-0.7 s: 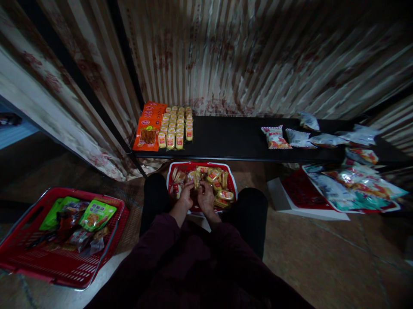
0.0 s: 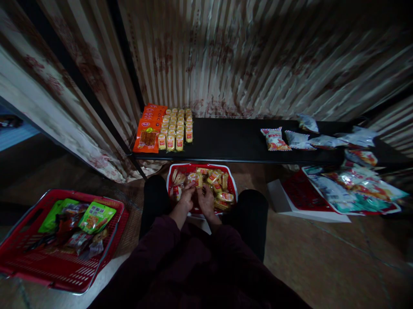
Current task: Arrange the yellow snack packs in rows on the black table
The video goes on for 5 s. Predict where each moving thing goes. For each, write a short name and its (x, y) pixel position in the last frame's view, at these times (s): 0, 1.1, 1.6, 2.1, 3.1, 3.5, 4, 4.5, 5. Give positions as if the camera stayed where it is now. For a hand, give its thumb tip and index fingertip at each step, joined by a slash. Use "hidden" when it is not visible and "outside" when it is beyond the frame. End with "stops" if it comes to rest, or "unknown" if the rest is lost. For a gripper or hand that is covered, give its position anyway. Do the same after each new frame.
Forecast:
yellow snack pack with red label: (199, 180) (200, 171) (198, 167) (197, 163) (195, 148) (194, 143) (193, 140) stops
left hand: (197, 189)/(195, 182) (199, 177)/(196, 173) (196, 174)/(194, 170) (195, 169)/(194, 166) (192, 156)/(192, 152) (190, 153)/(192, 146) stops
right hand: (200, 187)/(201, 185) (204, 180)/(203, 175) (201, 175)/(202, 170) (201, 171)/(200, 165) (199, 157)/(198, 153) (198, 150)/(197, 147) (197, 149)/(195, 144) stops

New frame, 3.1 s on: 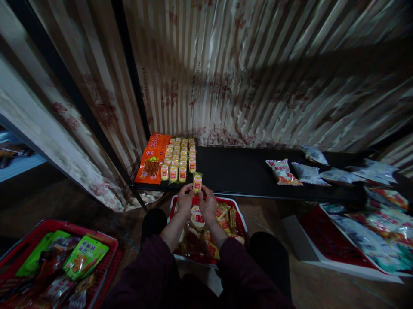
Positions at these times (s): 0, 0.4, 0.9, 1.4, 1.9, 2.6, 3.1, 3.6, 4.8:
yellow snack pack with red label: (197, 182) (196, 176) (195, 173) (194, 171) stops
left hand: (194, 190)/(194, 186) (192, 186)/(195, 179) (190, 184)/(193, 177) (190, 183)/(193, 177) (190, 185)/(195, 178) (190, 187)/(195, 178) (190, 187)/(195, 178) (189, 188)/(195, 178) (193, 199)/(198, 193)
right hand: (202, 191)/(200, 186) (201, 184)/(199, 179) (200, 181)/(198, 176) (198, 179)/(196, 174) (197, 179)/(195, 175) (196, 178)/(197, 171) (196, 178)/(195, 171) (196, 178)/(195, 172) (199, 193)/(196, 186)

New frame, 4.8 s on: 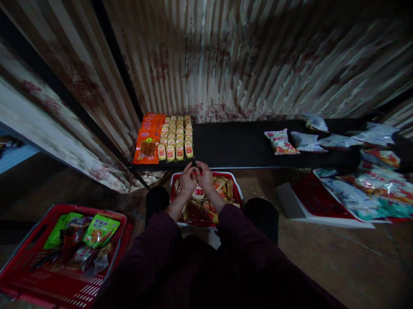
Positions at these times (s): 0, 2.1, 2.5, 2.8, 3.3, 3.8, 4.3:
left hand: (192, 175)/(197, 169) (189, 204)/(192, 200) (184, 208)/(188, 207) (186, 212)/(189, 206) (194, 200)/(192, 191) (192, 194)/(195, 190) (197, 192)/(199, 188)
right hand: (198, 169)/(195, 163) (206, 205)/(206, 198) (205, 207)/(204, 199) (206, 205)/(205, 198) (210, 204)/(209, 195) (208, 205)/(205, 197) (207, 205)/(206, 197)

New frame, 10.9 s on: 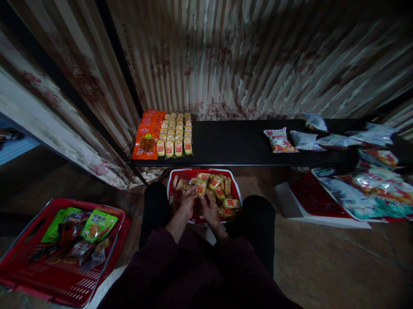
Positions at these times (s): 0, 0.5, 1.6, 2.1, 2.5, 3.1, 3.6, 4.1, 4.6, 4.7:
yellow snack pack with red label: (201, 188) (201, 187) (203, 180) (200, 171) (197, 164) (193, 157) (191, 152) (190, 149) stops
left hand: (199, 195)/(197, 187) (200, 196)/(197, 188) (200, 188)/(198, 181) (198, 179)/(197, 174) (194, 171)/(194, 167) (189, 164)/(190, 161) (188, 160)/(189, 156) (187, 160)/(188, 151) stops
right hand: (202, 196)/(202, 190) (204, 196)/(204, 189) (205, 187)/(205, 182) (202, 179)/(202, 173) (199, 171)/(199, 165) (197, 164)/(196, 160) (195, 159)/(194, 155) (194, 157)/(193, 153) stops

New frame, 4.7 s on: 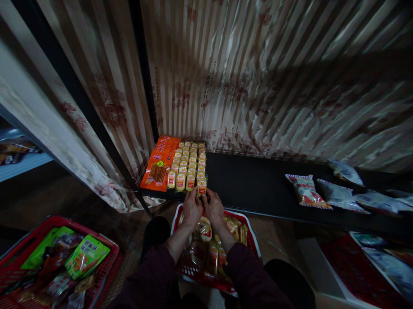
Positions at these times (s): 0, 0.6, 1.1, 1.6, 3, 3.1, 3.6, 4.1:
left hand: (197, 199)/(200, 187) (196, 199)/(200, 189) (195, 199)/(199, 188) (196, 200)/(201, 189) (198, 201)/(201, 191) (197, 202)/(200, 191) (197, 208)/(200, 197) (194, 255)/(199, 243)
right hand: (205, 195)/(204, 189) (205, 194)/(206, 188) (205, 193)/(206, 186) (204, 192)/(205, 185) (205, 196)/(206, 187) (205, 197)/(206, 187) (208, 206)/(206, 196) (210, 245)/(204, 235)

